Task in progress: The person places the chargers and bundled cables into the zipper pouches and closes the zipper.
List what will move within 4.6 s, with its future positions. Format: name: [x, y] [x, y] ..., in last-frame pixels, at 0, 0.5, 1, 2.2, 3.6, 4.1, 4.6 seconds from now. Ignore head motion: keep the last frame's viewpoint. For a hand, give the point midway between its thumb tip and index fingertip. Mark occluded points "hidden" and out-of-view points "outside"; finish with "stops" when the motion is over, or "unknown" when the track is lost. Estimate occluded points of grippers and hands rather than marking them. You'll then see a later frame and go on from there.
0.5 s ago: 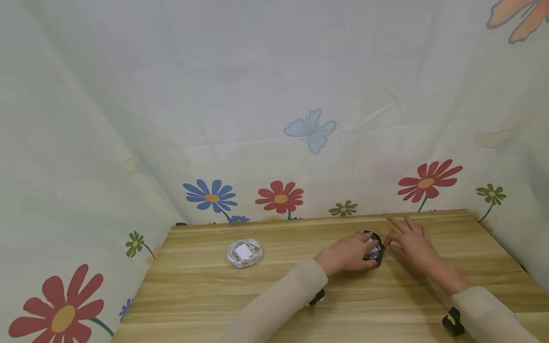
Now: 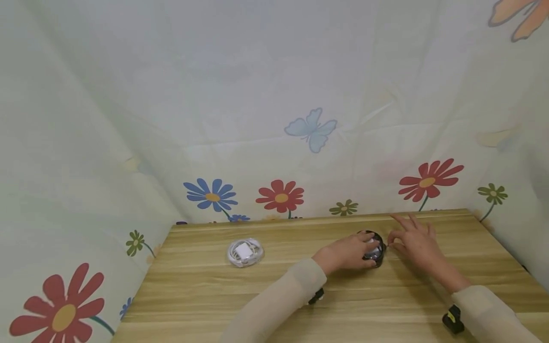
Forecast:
right hand: [383, 242] [380, 237] [381, 241] [379, 241] [372, 233] [377, 239] [385, 235]

